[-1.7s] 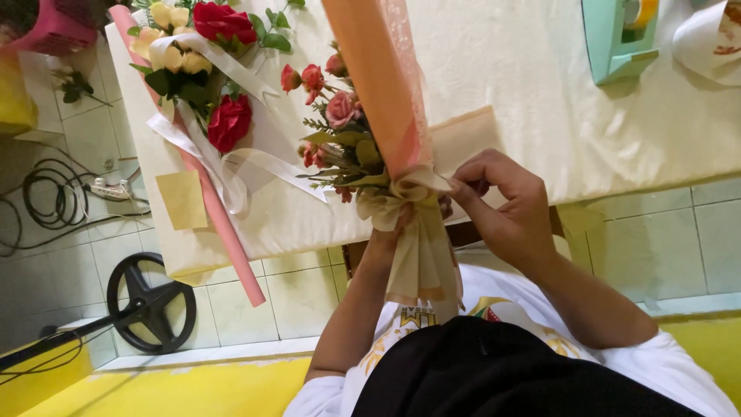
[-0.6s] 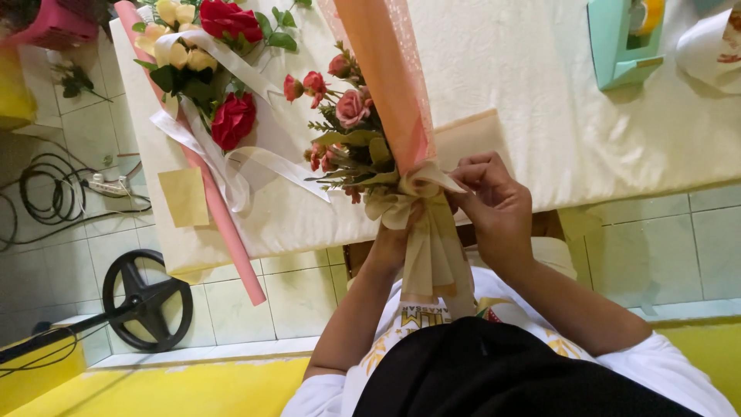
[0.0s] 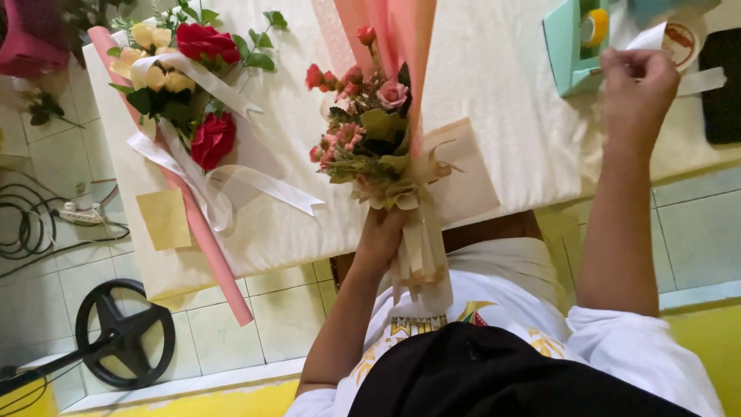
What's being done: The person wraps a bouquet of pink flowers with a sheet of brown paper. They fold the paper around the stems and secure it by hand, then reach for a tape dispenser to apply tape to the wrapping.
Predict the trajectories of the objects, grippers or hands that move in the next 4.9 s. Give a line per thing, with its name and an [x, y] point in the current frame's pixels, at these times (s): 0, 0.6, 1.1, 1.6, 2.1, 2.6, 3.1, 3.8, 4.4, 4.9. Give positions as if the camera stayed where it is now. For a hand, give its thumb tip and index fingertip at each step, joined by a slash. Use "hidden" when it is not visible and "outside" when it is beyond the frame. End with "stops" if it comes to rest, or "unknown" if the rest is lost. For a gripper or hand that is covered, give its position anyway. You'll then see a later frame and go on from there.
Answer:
pink flower bouquet wrapped in pink and brown paper: [384, 141] [368, 138] [390, 137] [421, 138] [425, 136] [430, 138] [430, 141] [403, 136] [398, 138] [397, 140]
left hand: [409, 204]/[412, 192] [402, 197]/[391, 174] [414, 199]/[395, 177] [439, 222]/[421, 192] [426, 212]/[418, 167] [432, 245]/[415, 172] [426, 209]/[396, 171] [396, 190]/[384, 171] [398, 196]/[375, 168] [395, 199]/[374, 171]
right hand: [608, 53]/[621, 56] [598, 98]/[604, 97] [502, 155]/[547, 110] [436, 198]/[477, 149] [440, 205]/[475, 142] [430, 189]/[456, 148] [437, 192]/[463, 146] [521, 202]/[532, 188] [442, 246]/[423, 242] [429, 250]/[421, 242]

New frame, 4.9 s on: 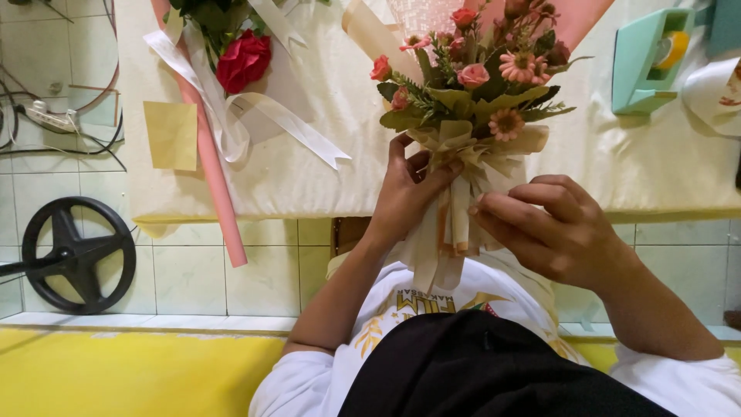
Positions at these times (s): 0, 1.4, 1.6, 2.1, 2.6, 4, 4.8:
pink flower bouquet wrapped in pink and brown paper: [469, 104] [439, 128] [463, 124] [469, 123] [395, 109] [452, 109] [458, 110]
left hand: [454, 166]/[428, 134] [426, 179]/[426, 148] [430, 192]/[434, 157] [429, 207]/[432, 163] [421, 192]/[414, 154] [435, 174]/[419, 152] [440, 175]/[424, 154]
right hand: [486, 224]/[481, 213] [506, 219]/[501, 221] [501, 215]/[496, 219] [488, 219]/[501, 184] [521, 182]/[537, 138] [483, 172]/[479, 164] [463, 168]/[477, 159]

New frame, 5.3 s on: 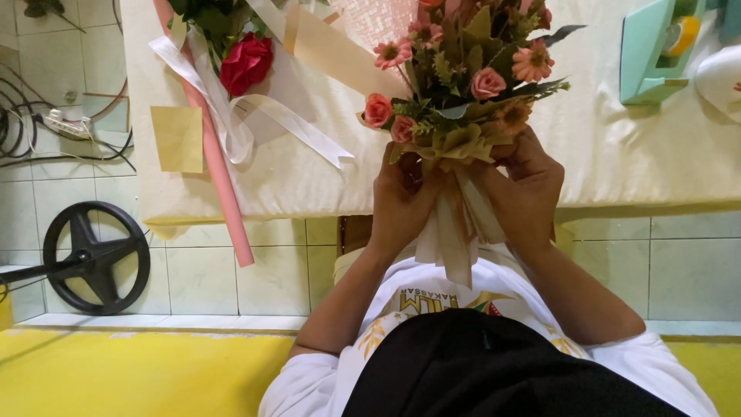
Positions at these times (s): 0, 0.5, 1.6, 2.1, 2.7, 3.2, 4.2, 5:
pink flower bouquet wrapped in pink and brown paper: [461, 98] [460, 98] [452, 108] [451, 119] [476, 112] [468, 105] [414, 71] [421, 86]
left hand: [447, 163]/[428, 144] [455, 176]/[423, 139] [432, 170]/[418, 143] [442, 182]/[436, 154] [455, 164]/[450, 174] [451, 161]/[432, 127] [477, 165]/[427, 134] [475, 175]/[440, 141]
right hand: [460, 155]/[476, 159] [463, 151]/[473, 156] [473, 159]/[473, 153] [465, 191]/[475, 168] [468, 191]/[470, 161] [458, 212]/[446, 185] [439, 198]/[466, 131] [432, 218]/[469, 162]

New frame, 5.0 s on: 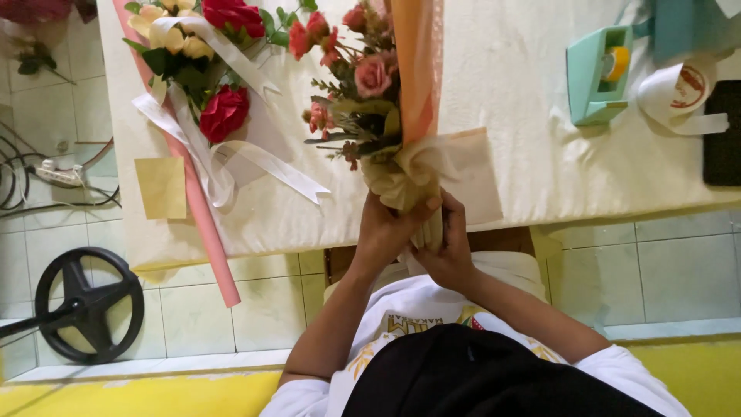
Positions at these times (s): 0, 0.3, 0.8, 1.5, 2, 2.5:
pink flower bouquet wrapped in pink and brown paper: [388, 122] [378, 98] [389, 99] stops
mint green tape dispenser: [597, 76] [597, 76] [597, 76] [613, 76] stops
left hand: [440, 202]/[408, 171] [423, 167]/[374, 146] [479, 175]/[419, 127] [589, 126]/[619, 26] [650, 119]/[615, 136] [616, 124]/[598, 125]
right hand: [409, 244]/[437, 189] [508, 194]/[522, 135] [617, 89]/[619, 98] [689, 224]/[690, 218] [682, 240]/[661, 252] [644, 239]/[631, 263]

